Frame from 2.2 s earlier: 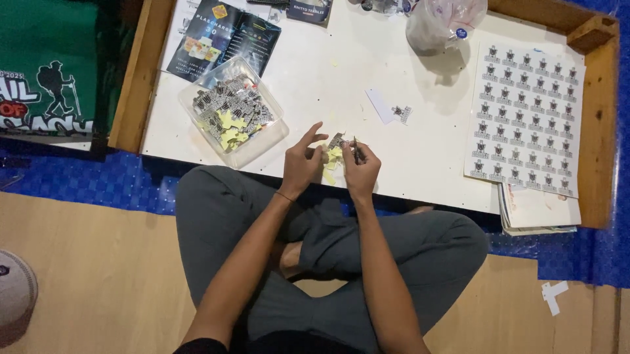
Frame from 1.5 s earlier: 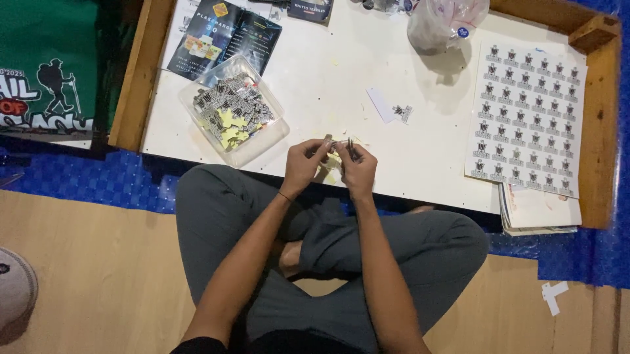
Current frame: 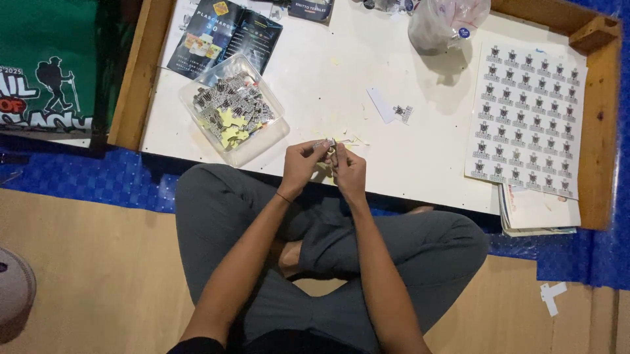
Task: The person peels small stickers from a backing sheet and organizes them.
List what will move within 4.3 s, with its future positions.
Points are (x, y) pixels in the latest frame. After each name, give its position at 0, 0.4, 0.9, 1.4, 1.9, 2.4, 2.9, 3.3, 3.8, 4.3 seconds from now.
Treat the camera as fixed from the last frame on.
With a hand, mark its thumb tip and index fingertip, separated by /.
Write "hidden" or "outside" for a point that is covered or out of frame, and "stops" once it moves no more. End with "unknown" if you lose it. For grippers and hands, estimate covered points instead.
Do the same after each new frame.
small black snips: (335, 153) (334, 157) (333, 157) (334, 157) (334, 156) (334, 156) (346, 153) (348, 151) hidden hidden
right hand: (341, 143)/(334, 167) (339, 143)/(334, 168) (338, 144)/(333, 169) (338, 144)/(335, 171) (338, 144)/(336, 173) (340, 143)/(336, 173) (337, 143)/(334, 147) (339, 145)/(337, 146) (336, 146)/(332, 171) (336, 144)/(334, 173)

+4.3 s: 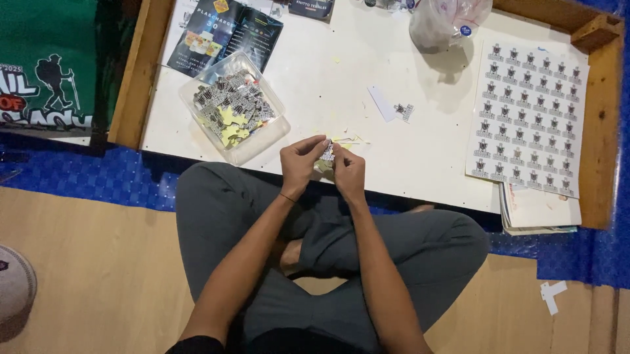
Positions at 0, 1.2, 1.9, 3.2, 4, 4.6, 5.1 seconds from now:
small cut-out black-and-white logo sticker: (328, 150) (327, 151) (327, 150) (324, 142) stops
left hand: (329, 142)/(324, 135) (329, 142)/(325, 135) (328, 143)/(325, 137) (329, 145)/(327, 149) (322, 139)/(325, 145) stops
right hand: (335, 143)/(334, 172) (336, 142)/(334, 171) (337, 142)/(334, 172) (332, 148)/(332, 158) (335, 143)/(330, 171) (336, 144)/(328, 169) (337, 144)/(325, 164)

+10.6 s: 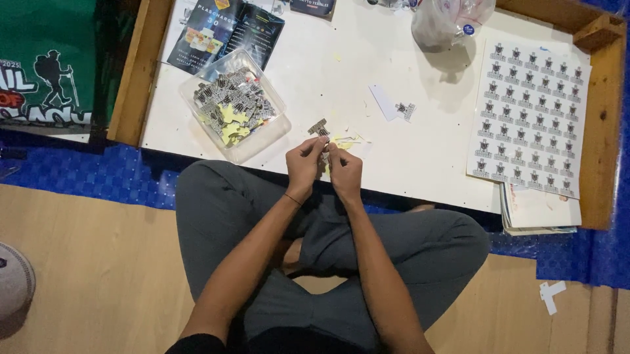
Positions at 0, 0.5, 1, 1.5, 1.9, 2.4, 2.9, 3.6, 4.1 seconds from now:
small cut-out black-and-white logo sticker: (319, 130) (319, 129) (335, 136) (333, 135) (329, 130) stops
small black snips: hidden hidden (347, 148) (344, 152) (342, 161) stops
right hand: (332, 141)/(329, 171) (337, 141)/(327, 164) (338, 145)/(336, 148) (332, 144)/(331, 151) (330, 142)/(327, 170) stops

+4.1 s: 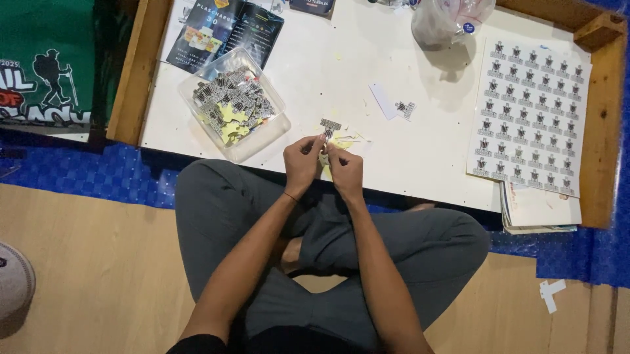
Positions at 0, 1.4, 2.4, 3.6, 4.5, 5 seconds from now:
small cut-out black-and-white logo sticker: (330, 129) (329, 132) (305, 105) hidden hidden hidden
small black snips: (343, 160) (351, 147) (382, 156) (338, 160) (355, 159) (340, 156)
square sticker with black logo: (405, 108) (405, 108) (405, 108) (330, 146) (341, 142) (329, 136)
left hand: (322, 136)/(324, 138) (328, 139)/(323, 134) (308, 112)/(314, 102) (331, 148)/(330, 144) (334, 147)/(330, 138) (330, 142)/(327, 135)
right hand: (330, 141)/(328, 170) (346, 143)/(337, 148) (377, 151)/(370, 149) (334, 158)/(337, 141) (343, 152)/(342, 158) (347, 153)/(334, 160)

